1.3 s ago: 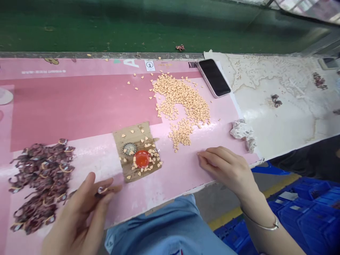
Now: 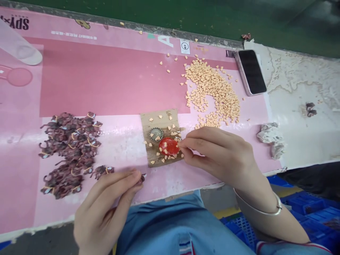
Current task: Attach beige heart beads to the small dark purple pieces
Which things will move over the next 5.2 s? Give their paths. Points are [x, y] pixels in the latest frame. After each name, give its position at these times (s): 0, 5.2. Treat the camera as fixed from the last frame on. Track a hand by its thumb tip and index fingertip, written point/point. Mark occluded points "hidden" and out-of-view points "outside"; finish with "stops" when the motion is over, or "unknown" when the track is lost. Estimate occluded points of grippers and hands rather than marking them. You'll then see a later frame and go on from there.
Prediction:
small dark purple piece: [141, 178] [226, 27]
right hand: [185, 140]/[183, 152] [221, 146]/[217, 147]

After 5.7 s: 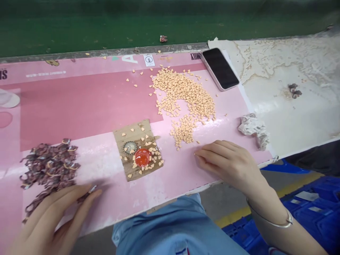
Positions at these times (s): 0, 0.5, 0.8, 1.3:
beige heart bead: [195, 154] [150, 160] [147, 158] [146, 160]
right hand: [198, 152]/[197, 158] [156, 155]/[151, 168] [153, 153]/[148, 166] [150, 156]/[148, 168]

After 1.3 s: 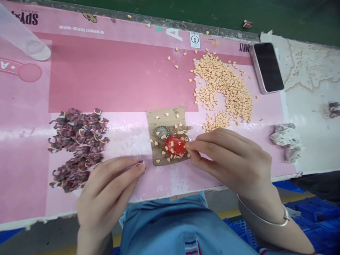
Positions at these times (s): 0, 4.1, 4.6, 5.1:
small dark purple piece: [141, 165] [208, 4] stops
small dark purple piece: hidden [97, 147] [115, 155] [114, 166]
beige heart bead: hidden [222, 158] [218, 160] [183, 150]
left hand: [129, 171]/[144, 170] [90, 151]/[96, 145] [116, 164]/[118, 157] [103, 176]/[109, 163]
right hand: [191, 144]/[189, 155] [229, 155]/[224, 162] [222, 155]/[219, 162] [190, 145]/[187, 158]

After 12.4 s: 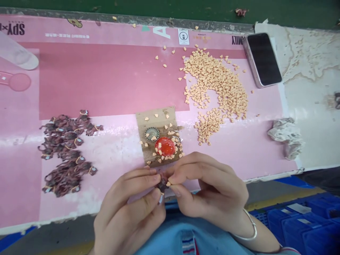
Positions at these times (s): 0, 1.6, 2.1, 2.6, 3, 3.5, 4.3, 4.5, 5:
small dark purple piece: hidden [156, 183] [111, 105] [87, 63] [88, 5] outside stops
small dark purple piece: [93, 130] [93, 130] [93, 130] [93, 130] [93, 130] [93, 130] [93, 130] [91, 133] [87, 140]
beige heart bead: [168, 184] [161, 179] hidden hidden hidden hidden hidden hidden hidden
beige heart bead: hidden hidden hidden [209, 140] [207, 143] [204, 172] [172, 181] [178, 155] [171, 152]
right hand: [172, 176]/[170, 187] [169, 173]/[162, 183] [217, 154]/[210, 153] [215, 140]/[209, 144] [215, 142]/[208, 146] [211, 162]/[208, 172] [182, 170]/[179, 182] [187, 152]/[183, 161] [179, 150]/[173, 159]

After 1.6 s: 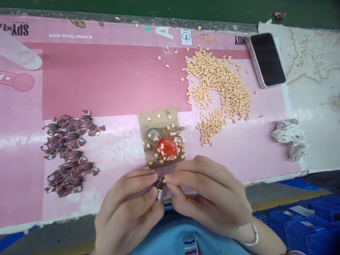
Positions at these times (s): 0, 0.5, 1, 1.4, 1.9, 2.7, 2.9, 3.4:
small dark purple piece: [160, 185] [114, 105] [91, 63] [92, 5] outside stops
small dark purple piece: [95, 130] [95, 130] [95, 130] [95, 130] [95, 130] [95, 130] [95, 133] [93, 139]
beige heart bead: hidden hidden [211, 141] [210, 144] [208, 174] [175, 183] [181, 156] [174, 153]
right hand: [172, 174]/[165, 184] [221, 155]/[214, 154] [218, 141]/[211, 145] [218, 143]/[211, 147] [215, 164]/[212, 174] [186, 171]/[182, 184] [190, 153]/[186, 162] [182, 151]/[176, 160]

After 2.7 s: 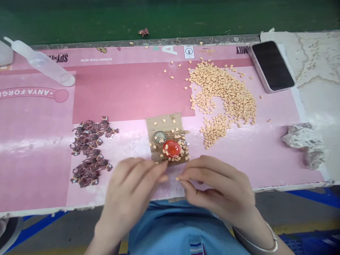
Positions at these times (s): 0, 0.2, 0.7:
small dark purple piece: [110, 132] [110, 135] [109, 140]
beige heart bead: [177, 178] [183, 156] [177, 152]
left hand: [151, 168]/[158, 161] [123, 146]/[118, 129] [112, 142]/[115, 136]
right hand: [187, 169]/[183, 180] [192, 153]/[187, 161] [184, 151]/[178, 159]

